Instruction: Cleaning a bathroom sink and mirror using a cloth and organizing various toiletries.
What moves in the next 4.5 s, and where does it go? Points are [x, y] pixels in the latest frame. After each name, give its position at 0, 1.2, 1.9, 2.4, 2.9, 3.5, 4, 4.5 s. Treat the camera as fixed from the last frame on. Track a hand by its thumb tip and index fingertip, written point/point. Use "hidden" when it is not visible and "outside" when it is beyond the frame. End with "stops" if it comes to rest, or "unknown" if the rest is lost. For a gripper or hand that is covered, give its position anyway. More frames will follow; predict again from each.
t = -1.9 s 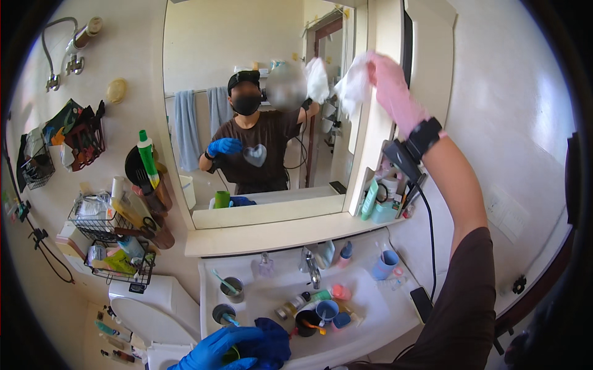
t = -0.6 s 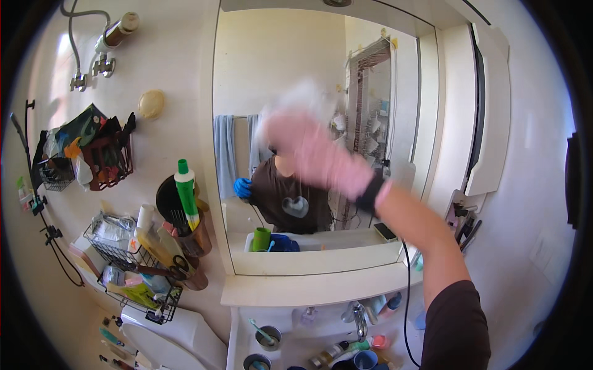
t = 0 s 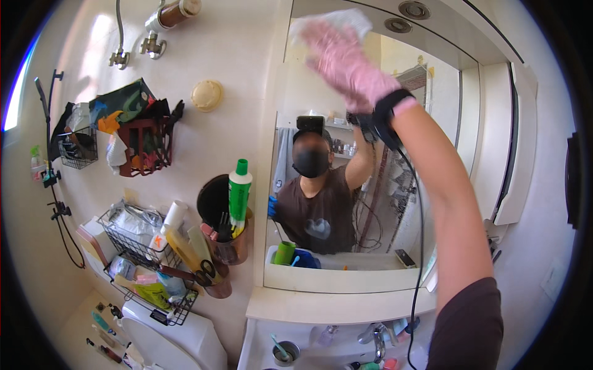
white cleaning wipe: [335, 24] [435, 148] [337, 210] [296, 117] [280, 275] [404, 230] [450, 194] [393, 283]
right hand: [310, 67]/[305, 39] [429, 167]/[436, 140] [333, 239]/[322, 219] [299, 149]/[284, 127] [284, 272]/[270, 276] [408, 245]/[394, 229] [435, 188]/[452, 177] [371, 275]/[387, 268]

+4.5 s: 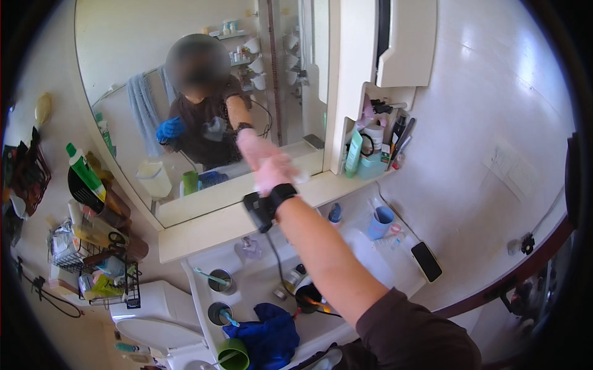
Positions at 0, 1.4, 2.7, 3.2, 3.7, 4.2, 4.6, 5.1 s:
white cleaning wipe: [295, 176] [312, 178] [155, 255] [283, 202] [213, 217] [157, 250] [279, 188] [323, 172]
left hand: outside outside outside outside/[297, 364] outside outside outside/[290, 364] outside/[301, 357]
right hand: [266, 174]/[282, 161] [308, 193]/[316, 175] [171, 268]/[159, 251] [301, 219]/[289, 202] [207, 244]/[211, 214] [170, 269]/[160, 249] [290, 208]/[280, 192] [328, 184]/[331, 179]

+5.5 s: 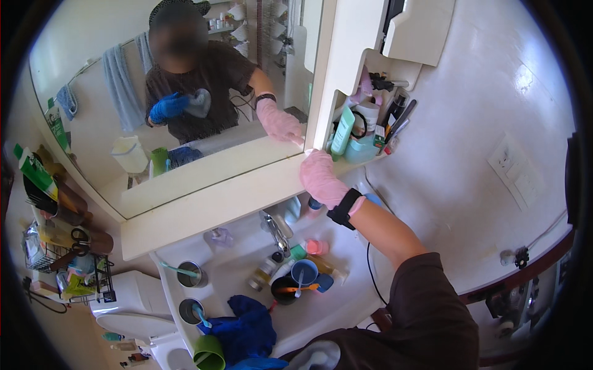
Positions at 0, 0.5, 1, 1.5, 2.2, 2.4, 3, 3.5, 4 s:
white cleaning wipe: [308, 154] [307, 150] [307, 160] [308, 148] [306, 153] [307, 152] [305, 153] [290, 160] [300, 155]
left hand: outside/[277, 365] outside/[273, 362] [275, 350]/[274, 317] [278, 223]/[271, 192] [272, 224]/[275, 191] [270, 225]/[275, 193] [269, 225]/[275, 193] stops
right hand: [310, 167]/[314, 161] [313, 162]/[318, 157] [311, 171]/[312, 163] [307, 152]/[309, 149] [306, 155]/[308, 152] [306, 156]/[309, 155] [304, 155]/[307, 155] [293, 159]/[295, 160] [298, 156]/[299, 157]

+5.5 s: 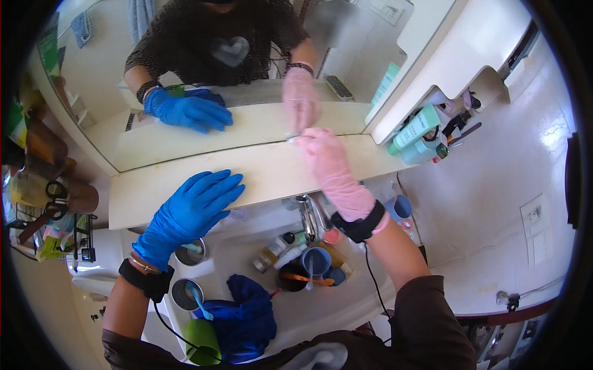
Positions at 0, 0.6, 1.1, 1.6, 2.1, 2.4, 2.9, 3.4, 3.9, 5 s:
white cleaning wipe: [294, 141] [291, 142] [282, 143] [206, 156] [190, 160] [204, 153] [144, 171] [278, 143] [363, 137] [360, 138]
right hand: [299, 148]/[297, 142] [297, 148]/[296, 147] [289, 152]/[288, 147] [217, 159]/[216, 152] [209, 166]/[201, 161] [216, 164]/[208, 154] [152, 176]/[150, 168] [290, 151]/[289, 144] [367, 146]/[367, 139] [368, 150]/[367, 144]

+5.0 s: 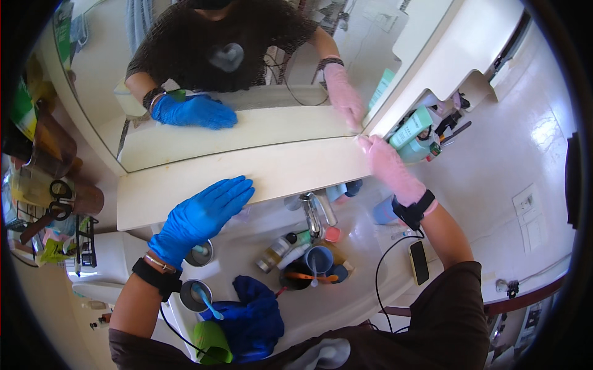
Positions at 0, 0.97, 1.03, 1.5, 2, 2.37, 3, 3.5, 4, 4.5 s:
white cleaning wipe: [360, 140] [373, 135] [371, 132] [371, 135] [367, 138] [369, 138] [337, 313] [352, 290] [364, 279] [363, 278]
green-handled toothbrush: hidden hidden hidden hidden hidden [42, 257] [343, 294] [346, 175] [318, 128] [324, 136]
left hand: [232, 212]/[251, 189] [237, 210]/[248, 187] [243, 212]/[254, 187] [69, 264]/[63, 260] [73, 240]/[71, 239] [51, 263]/[45, 254] [357, 303]/[359, 280] [353, 192]/[354, 173] [337, 140]/[338, 138] [341, 139]/[341, 135]
right hand: [368, 151]/[367, 145] [367, 138]/[366, 134] [372, 142]/[371, 137] [375, 145]/[373, 141] [376, 153]/[371, 143] [379, 152]/[372, 143] [326, 323]/[310, 302] [341, 278]/[324, 267] [366, 268]/[347, 260] [365, 265]/[347, 263]

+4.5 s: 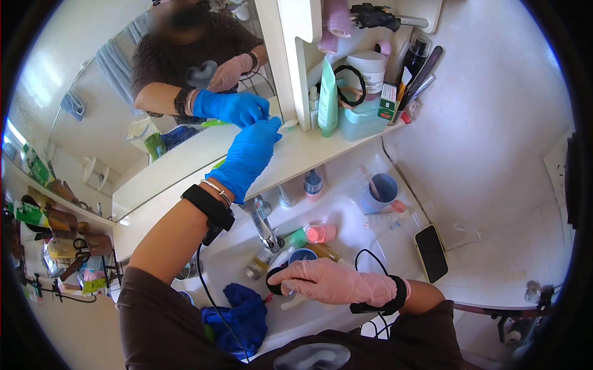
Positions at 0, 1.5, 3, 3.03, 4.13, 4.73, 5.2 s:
white cleaning wipe: [294, 299] [284, 306] [263, 301] [260, 299] [263, 156] stops
green-handled toothbrush: [252, 142] [241, 147] [199, 174] [198, 174] [157, 199] [137, 214] [122, 226]
left hand: [274, 137]/[272, 133] [255, 146]/[265, 136] [206, 176]/[214, 163] [207, 176]/[214, 163] [170, 196]/[171, 184] [148, 211]/[149, 201] [135, 219]/[133, 211]
right hand: [292, 285]/[277, 280] [280, 296]/[268, 291] [261, 288]/[250, 282] [261, 282]/[249, 275] [277, 161]/[261, 153] [278, 158]/[262, 153] [273, 155]/[260, 151]

